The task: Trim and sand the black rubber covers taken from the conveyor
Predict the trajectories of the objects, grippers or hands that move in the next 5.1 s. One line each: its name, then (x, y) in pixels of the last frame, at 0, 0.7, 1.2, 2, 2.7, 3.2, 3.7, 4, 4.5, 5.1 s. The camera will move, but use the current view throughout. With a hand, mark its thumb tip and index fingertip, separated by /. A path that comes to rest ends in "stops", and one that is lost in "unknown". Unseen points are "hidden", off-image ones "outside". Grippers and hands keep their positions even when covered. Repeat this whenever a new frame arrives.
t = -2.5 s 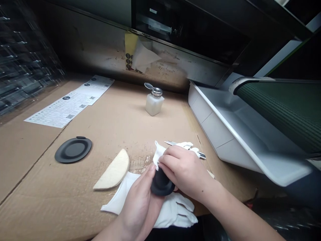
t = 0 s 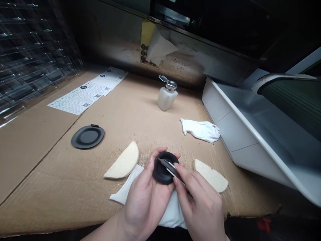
small round black rubber cover: (165, 167) (166, 167) (168, 174) (167, 171) (168, 171) (169, 170) (166, 176) (170, 172) (164, 172) (167, 169)
silver utility knife: (179, 177) (178, 181) (219, 161) (224, 164) stops
notched half-round beige sanding pad: (211, 176) (211, 176) (211, 176) (190, 170) (205, 169) (175, 191) (173, 168) (177, 196) (174, 165) (175, 181)
left hand: (154, 158)/(163, 152) (155, 156)/(166, 151) (157, 157)/(178, 158) (162, 156)/(176, 156) (162, 156)/(175, 157) (162, 157)/(176, 157) (160, 156)/(177, 159) (160, 156)/(178, 158) (162, 157)/(177, 155) (160, 157)/(179, 159)
right hand: (180, 181)/(175, 167) (181, 185)/(174, 172) (220, 164)/(215, 154) (187, 175)/(181, 168) (203, 167)/(198, 158) (183, 199)/(172, 191) (175, 174)/(165, 167) (185, 198)/(173, 191) (172, 165)/(167, 159) (176, 183)/(171, 173)

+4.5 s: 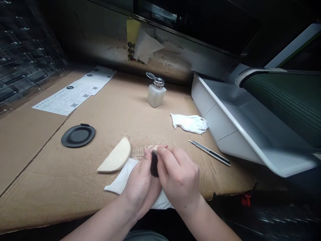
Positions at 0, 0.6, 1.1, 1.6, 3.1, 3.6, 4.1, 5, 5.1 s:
small round black rubber cover: (155, 164) (159, 161) (159, 163) (160, 165) (164, 129) stops
small round black rubber cover: hidden hidden hidden hidden outside outside (184, 178) (164, 164) (165, 165)
crumpled white wiping glove: (189, 123) (189, 123) (189, 123) (189, 123) (189, 123) (189, 123) (189, 123) (175, 135) (175, 136)
notched half-round beige sanding pad: (162, 155) (164, 170) (177, 154) (199, 156) (202, 161) stops
left hand: (151, 148)/(164, 146) (148, 148)/(165, 149) (150, 148)/(166, 147) (144, 146)/(166, 145) unknown
right hand: (159, 154)/(155, 150) (163, 170)/(158, 162) (173, 165)/(169, 157) (198, 156)/(195, 149) outside outside (195, 156)/(179, 144) (167, 147)/(163, 152) (166, 146)/(164, 152)

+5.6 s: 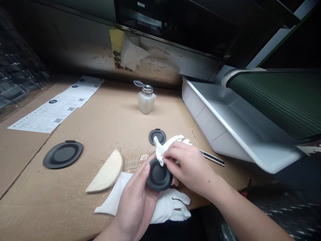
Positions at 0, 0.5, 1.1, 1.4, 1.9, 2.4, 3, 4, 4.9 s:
small round black rubber cover: (159, 175) (160, 175) (157, 172) (157, 175) (171, 184) stops
silver utility knife: (207, 156) (207, 156) (207, 156) (206, 154) (204, 152) (222, 176) (229, 178) (222, 176) (227, 180)
crumpled white wiping glove: (170, 145) (171, 144) (214, 105) (184, 124) stops
left hand: (150, 164)/(159, 153) (153, 163)/(163, 152) (149, 161)/(159, 155) (147, 163)/(159, 157) (183, 198)/(172, 162) (180, 196)/(174, 164) (181, 195)/(175, 165) (180, 194)/(175, 165) (179, 193)/(176, 171)
right hand: (166, 158)/(163, 162) (163, 157)/(165, 163) (228, 102)/(222, 98) (185, 134)/(184, 135) (197, 149)/(196, 149) (216, 183)/(204, 176) (216, 186)/(202, 181) (211, 174)/(201, 170) (211, 185)/(201, 182)

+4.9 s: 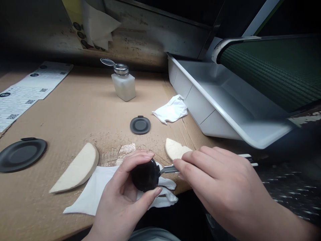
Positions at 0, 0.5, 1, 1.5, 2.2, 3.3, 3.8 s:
small round black rubber cover: (145, 175) (145, 174) (146, 173) (146, 174) (146, 174) (138, 171) (122, 166)
silver utility knife: (206, 165) (202, 168) (207, 163) (213, 164) (201, 142) (193, 141) (193, 141)
left hand: (158, 183)/(150, 161) (157, 182)/(150, 161) (157, 183)/(150, 160) (156, 182)/(150, 162) (157, 183)/(148, 161) (148, 181)/(135, 153) (105, 154)/(123, 147)
right hand: (188, 172)/(179, 169) (188, 169)/(177, 168) (192, 172)/(181, 166) (190, 179)/(178, 173) (191, 141)/(186, 138) (167, 197)/(161, 181) (177, 152)/(170, 141)

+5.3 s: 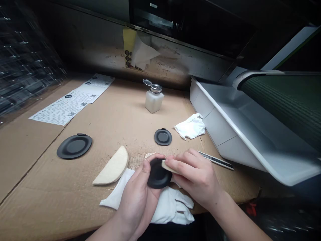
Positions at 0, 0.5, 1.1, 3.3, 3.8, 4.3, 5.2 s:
small round black rubber cover: hidden hidden hidden outside outside outside (162, 171)
notched half-round beige sanding pad: (172, 167) (170, 167) (182, 177) (198, 162) (198, 162) (198, 162) (176, 184)
right hand: (173, 168)/(165, 164) (174, 167)/(165, 165) (181, 183)/(171, 176) (206, 188)/(204, 192) outside outside (185, 187)/(177, 179)

